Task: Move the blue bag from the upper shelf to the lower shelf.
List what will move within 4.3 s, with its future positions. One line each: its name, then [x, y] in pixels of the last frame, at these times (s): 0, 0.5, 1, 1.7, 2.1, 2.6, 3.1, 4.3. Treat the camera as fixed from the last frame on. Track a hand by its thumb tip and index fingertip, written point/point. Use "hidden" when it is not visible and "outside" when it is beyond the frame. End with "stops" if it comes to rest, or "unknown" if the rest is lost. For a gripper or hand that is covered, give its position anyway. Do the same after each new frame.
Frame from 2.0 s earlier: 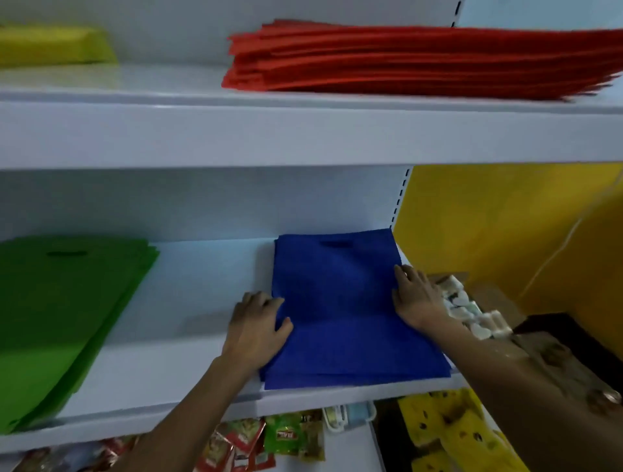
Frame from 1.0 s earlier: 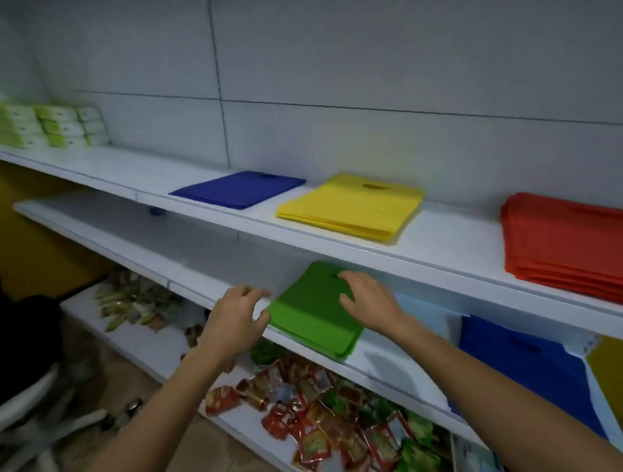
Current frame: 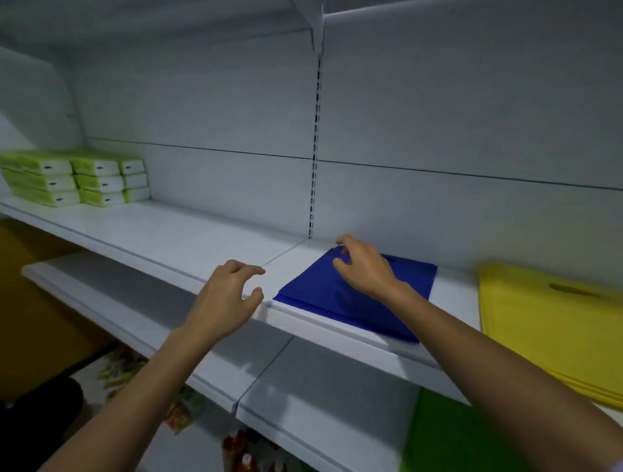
blue tote bag: [354, 295] [354, 295] [353, 284] [346, 272] [347, 267] [488, 353] hidden outside
left hand: [258, 283]/[262, 265] [318, 260]/[322, 249] [320, 266]/[317, 256] [313, 256]/[314, 253] [309, 248]/[318, 244] [422, 301]/[437, 282] outside outside
right hand: [337, 256]/[337, 237] [431, 258]/[437, 245] [418, 280]/[424, 279] [412, 267]/[414, 267] [420, 267]/[420, 248] outside unknown

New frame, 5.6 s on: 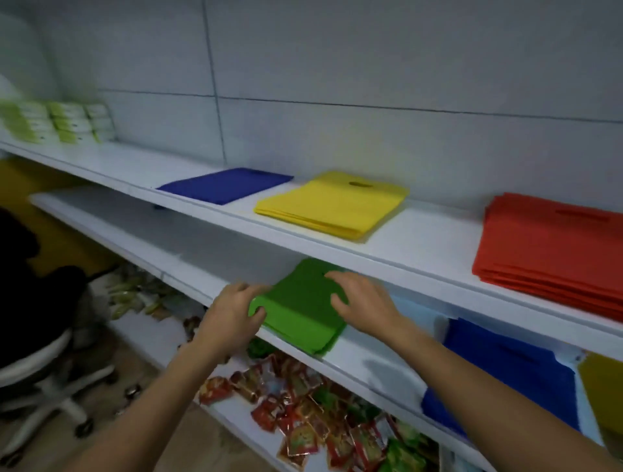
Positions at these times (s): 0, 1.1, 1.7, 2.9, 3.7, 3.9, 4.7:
blue tote bag: [227, 185] [227, 185] [227, 185] [229, 188] [348, 341] outside outside
left hand: [263, 306]/[270, 283] [139, 162]/[148, 150] [197, 172]/[199, 163] [190, 166]/[198, 158] [295, 252]/[320, 240] [357, 361]/[395, 352] outside
right hand: [331, 289]/[325, 265] [189, 148]/[191, 135] [256, 177]/[265, 175] [252, 166]/[259, 161] [395, 393]/[446, 381] unknown

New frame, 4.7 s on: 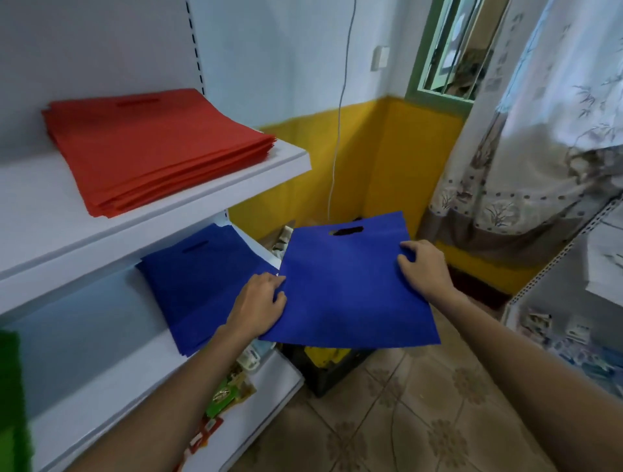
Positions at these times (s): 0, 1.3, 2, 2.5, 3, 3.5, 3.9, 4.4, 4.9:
blue tote bag: [349, 287] [215, 283] [183, 280] stops
left hand: [283, 287]/[283, 270] [167, 323]/[161, 315] outside unknown
right hand: [399, 253]/[403, 240] [245, 255]/[242, 241] outside unknown

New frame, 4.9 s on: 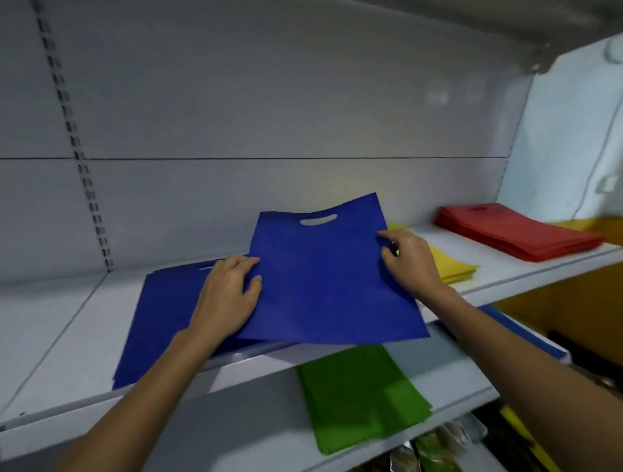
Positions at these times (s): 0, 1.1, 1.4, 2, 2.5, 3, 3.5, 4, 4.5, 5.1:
blue tote bag: [326, 277] outside outside [537, 333] [495, 338] [469, 327] stops
left hand: [257, 272]/[255, 251] outside outside [508, 344]/[496, 333] [478, 353]/[469, 345] [538, 348]/[529, 332] [522, 372]/[501, 344] [296, 450]/[277, 399] [159, 330]/[163, 300] [162, 308]/[150, 304]
right hand: [386, 245]/[380, 228] outside outside [554, 316]/[542, 304] [514, 327]/[506, 320] [568, 308]/[553, 295] [531, 299]/[511, 289] [345, 300]/[322, 279] [255, 258]/[242, 244] [269, 270]/[283, 267]

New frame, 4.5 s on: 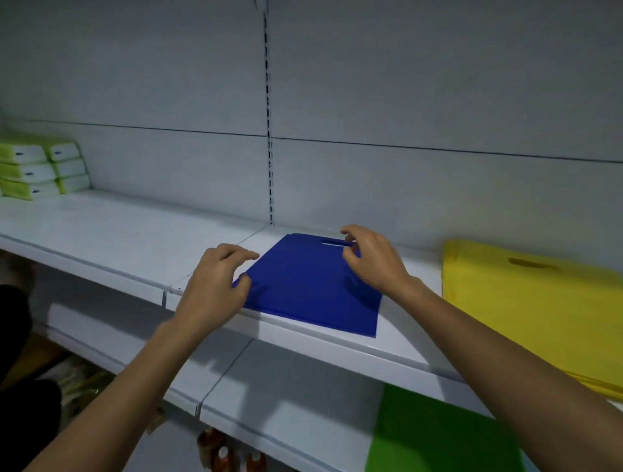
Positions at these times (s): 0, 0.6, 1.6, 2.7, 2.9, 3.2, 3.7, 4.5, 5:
blue tote bag: [311, 282] [311, 282] [313, 259] hidden hidden hidden outside outside outside
left hand: [241, 271]/[253, 251] [271, 259]/[268, 254] [265, 233]/[269, 220] unknown
right hand: [346, 246]/[342, 228] [369, 264]/[387, 267] [380, 243]/[384, 229] unknown

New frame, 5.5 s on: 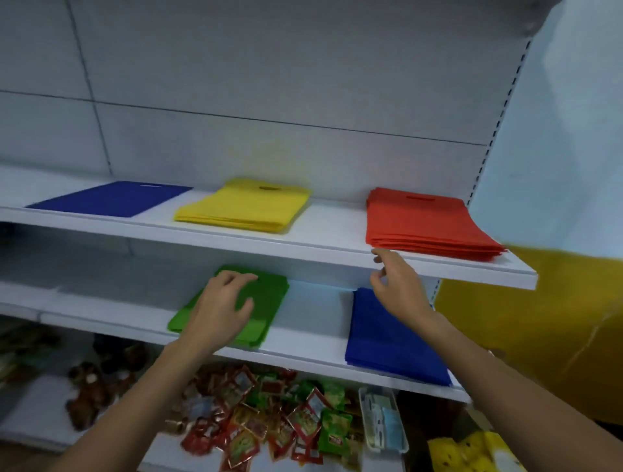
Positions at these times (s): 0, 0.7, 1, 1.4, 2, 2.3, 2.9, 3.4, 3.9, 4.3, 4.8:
blue tote bag: [112, 198] [112, 198] [112, 198] [112, 198] [112, 198] [111, 198] [113, 191] [224, 233] [388, 380] [432, 384] [399, 337]
left hand: [251, 297]/[255, 272] outside outside [50, 183]/[58, 171] [85, 194]/[76, 189] [87, 194]/[73, 192] [90, 183]/[98, 172] [196, 211]/[213, 196] [331, 330]/[348, 312] [380, 343]/[389, 328] [362, 326]/[361, 313]
right hand: [375, 271]/[373, 247] [95, 195]/[98, 175] [92, 171]/[93, 157] [155, 169]/[163, 159] [161, 190]/[175, 195] [162, 188]/[169, 191] [169, 175]/[179, 165] [287, 233]/[306, 222] [509, 411]/[524, 387] [512, 392]/[527, 380] [438, 336]/[446, 320]

